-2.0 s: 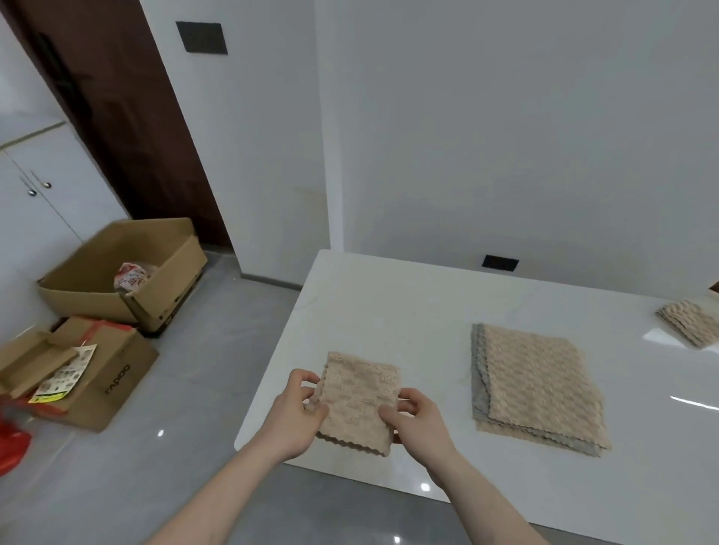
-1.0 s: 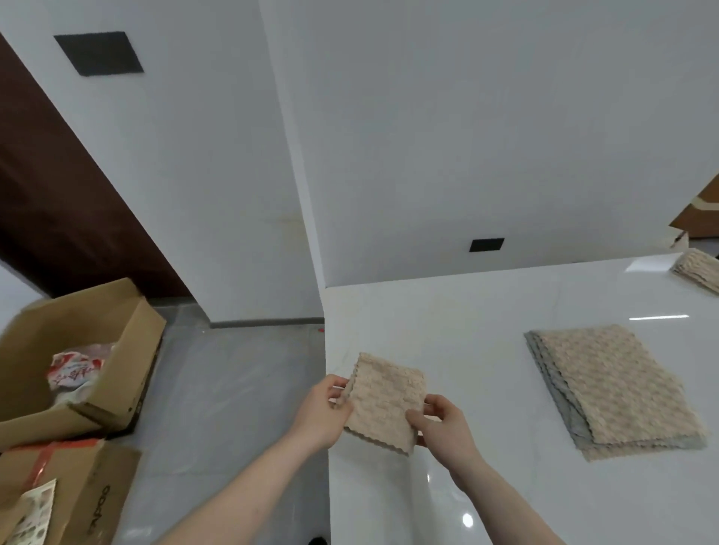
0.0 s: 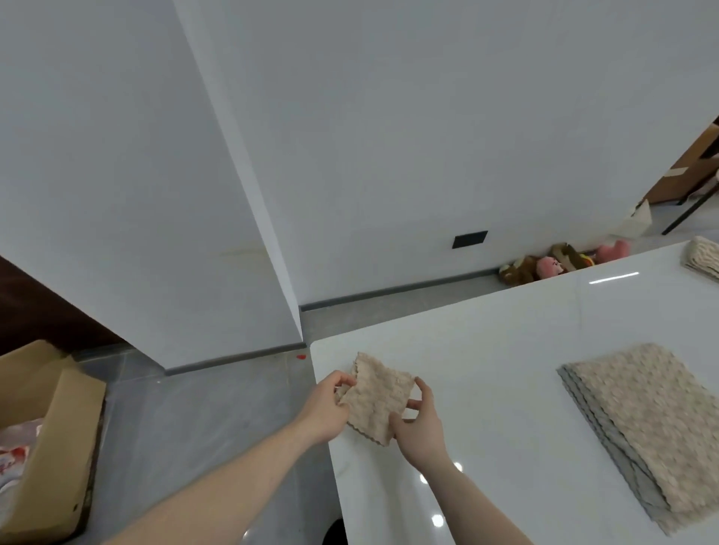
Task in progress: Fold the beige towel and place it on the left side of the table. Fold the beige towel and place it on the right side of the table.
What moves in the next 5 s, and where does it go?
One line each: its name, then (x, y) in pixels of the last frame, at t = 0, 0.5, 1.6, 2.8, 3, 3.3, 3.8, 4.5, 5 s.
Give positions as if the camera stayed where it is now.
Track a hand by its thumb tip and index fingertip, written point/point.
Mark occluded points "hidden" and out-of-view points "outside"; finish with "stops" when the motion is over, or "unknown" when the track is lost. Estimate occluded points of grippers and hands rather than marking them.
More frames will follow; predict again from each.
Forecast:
beige textured towel: (377, 397) (365, 385) stops
left hand: (337, 404)/(355, 387) (337, 411)/(356, 384) outside outside outside outside outside (704, 510)/(695, 485) (706, 514)/(695, 495)
right hand: (397, 413)/(413, 377) (380, 421)/(386, 388) outside outside outside outside outside outside outside

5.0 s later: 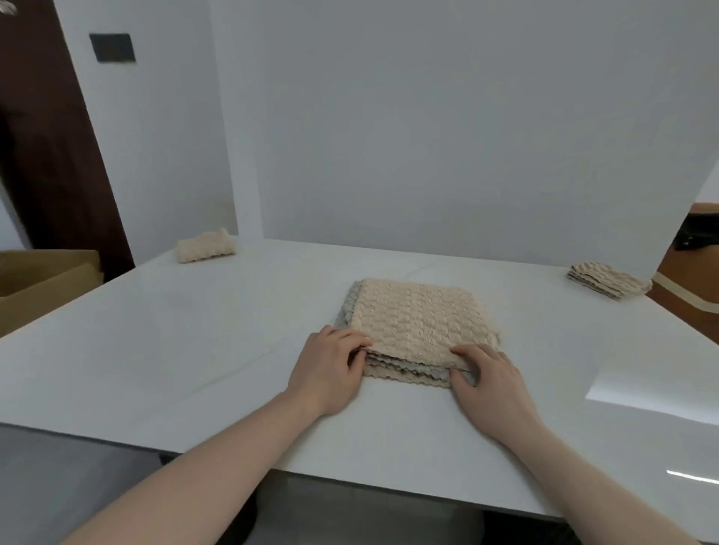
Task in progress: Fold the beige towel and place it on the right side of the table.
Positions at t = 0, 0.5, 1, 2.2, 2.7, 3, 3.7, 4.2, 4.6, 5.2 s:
beige textured towel: (418, 321) (419, 319) (422, 317) (441, 257) (416, 414) (428, 410) (424, 388) (423, 389) (421, 416) (420, 423)
left hand: (363, 349)/(372, 343) (353, 346)/(359, 348) (354, 335)/(348, 340) (326, 83)/(328, 90) (270, 215)/(267, 231) (316, 289)/(315, 299) (350, 302)/(349, 294) (338, 317)/(342, 307) (324, 368)/(330, 361) (318, 467)/(320, 466)
right hand: (454, 374)/(450, 353) (475, 367)/(470, 360) (499, 362)/(487, 353) (634, 165)/(626, 164) (599, 269)/(608, 266) (544, 317)/(545, 319) (506, 326)/(502, 324) (520, 333)/(511, 333) (539, 397)/(535, 401) (537, 507)/(530, 512)

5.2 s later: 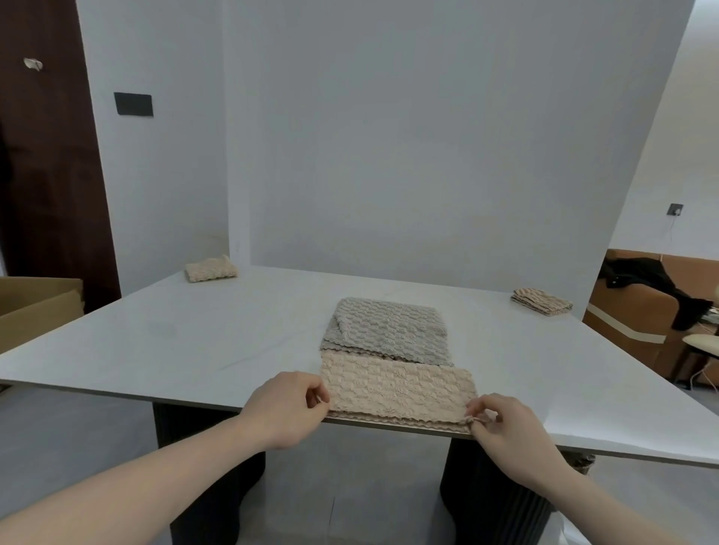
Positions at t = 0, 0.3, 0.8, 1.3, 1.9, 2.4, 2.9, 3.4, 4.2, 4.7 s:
beige textured towel: (397, 389) (395, 388) (399, 390) (397, 392) (390, 391) (395, 392) (397, 383) (359, 387) (358, 380) (358, 386)
left hand: (327, 402)/(328, 404) (327, 389)/(318, 400) (394, 387)/(395, 370) (400, 392)/(392, 363) (356, 375)/(346, 357) (336, 371)/(333, 355) (329, 370)/(327, 350) (327, 365)/(334, 355) (327, 361)/(322, 373) (346, 369)/(355, 351)
right hand: (475, 429)/(470, 429) (475, 415)/(472, 414) (433, 382)/(429, 366) (425, 388)/(433, 363) (429, 388)/(439, 363) (456, 385)/(467, 376) (451, 355)/(461, 358) (366, 338)/(368, 342) (387, 367)/(386, 354) (370, 384)/(369, 358)

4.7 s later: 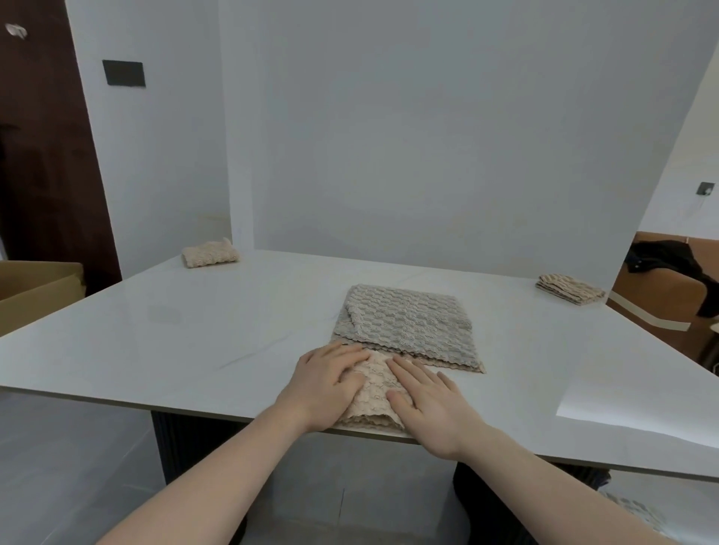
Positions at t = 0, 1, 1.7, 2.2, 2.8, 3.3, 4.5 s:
beige textured towel: (375, 390) (370, 388) (371, 384) (372, 358) (426, 265) (601, 260) outside
left hand: (362, 371)/(372, 349) (343, 373)/(328, 351) (347, 378)/(332, 379) (343, 367)/(331, 350) (408, 262)/(404, 275) (572, 268)/(564, 253) outside/(694, 248)
right hand: (390, 389)/(388, 357) (396, 386)/(410, 353) (395, 387)/(406, 386) (397, 366)/(403, 356) (464, 266)/(456, 259) (639, 262)/(621, 262) outside

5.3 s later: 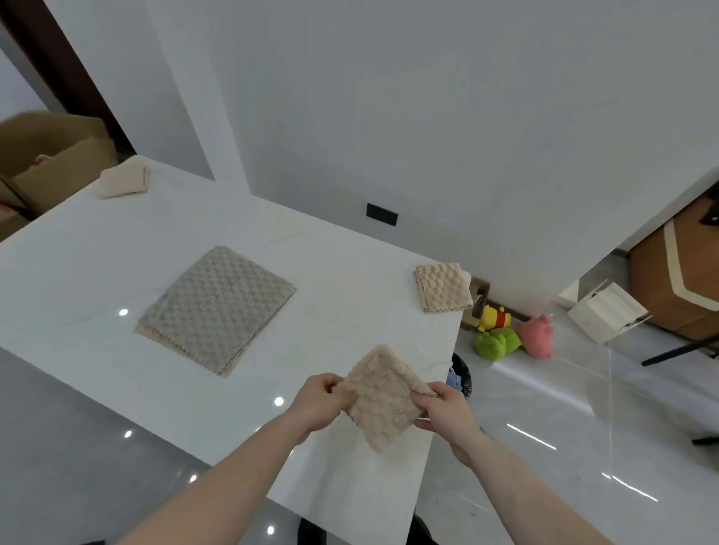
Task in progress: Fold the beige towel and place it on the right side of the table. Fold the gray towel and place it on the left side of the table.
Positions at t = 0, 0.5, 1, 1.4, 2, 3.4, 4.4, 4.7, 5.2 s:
beige textured towel: (383, 397) (415, 370) (416, 361) (413, 355) (416, 350) (420, 356) stops
left hand: (354, 397)/(351, 395) (398, 355)/(393, 357) (399, 345)/(389, 350) (422, 381)/(417, 356) (423, 379)/(413, 337) (225, 475)/(228, 416) (56, 396)/(82, 347) (23, 421)/(54, 366) (3, 353)/(39, 313)
right hand: (412, 396)/(413, 396) (444, 364)/(446, 366) (444, 349)/(450, 348) (437, 373)/(431, 343) (438, 368)/(424, 334) (293, 448)/(286, 394) (134, 410)/(148, 356) (116, 418)/(131, 363) (83, 366)/(102, 325)

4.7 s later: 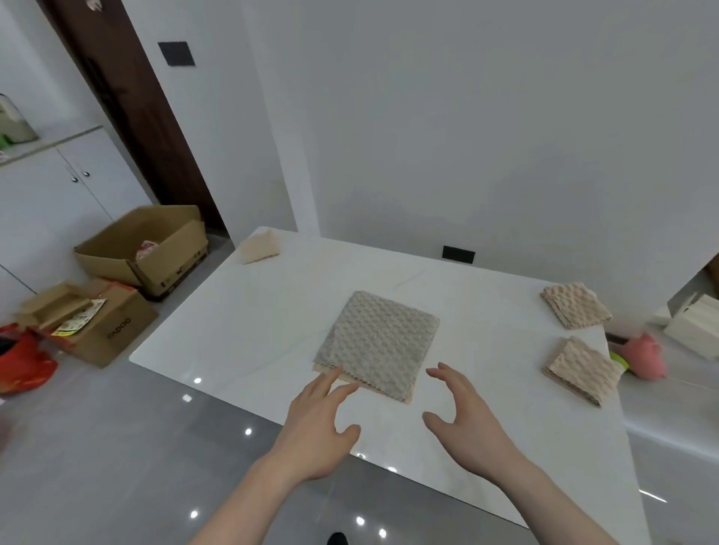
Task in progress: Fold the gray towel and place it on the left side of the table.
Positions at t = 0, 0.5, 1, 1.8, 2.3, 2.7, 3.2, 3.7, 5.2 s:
gray textured towel: (381, 343) (381, 343) (381, 343) (381, 343) (378, 341) (377, 339) (377, 337) (364, 336) (362, 381)
left hand: (357, 422)/(357, 379) (302, 375)/(313, 343) (301, 353)/(317, 335) (334, 365)/(345, 348) (325, 357)/(333, 354) (323, 354)/(330, 355) (322, 350)/(323, 356) (295, 327)/(300, 330) (311, 334)/(309, 336)
right hand: (430, 414)/(427, 368) (371, 380)/(374, 345) (358, 383)/(366, 357) (373, 388)/(379, 371) (384, 390)/(383, 380) (389, 384)/(385, 383) (402, 383)/(397, 379) (400, 371)/(391, 360) (398, 368)/(391, 368)

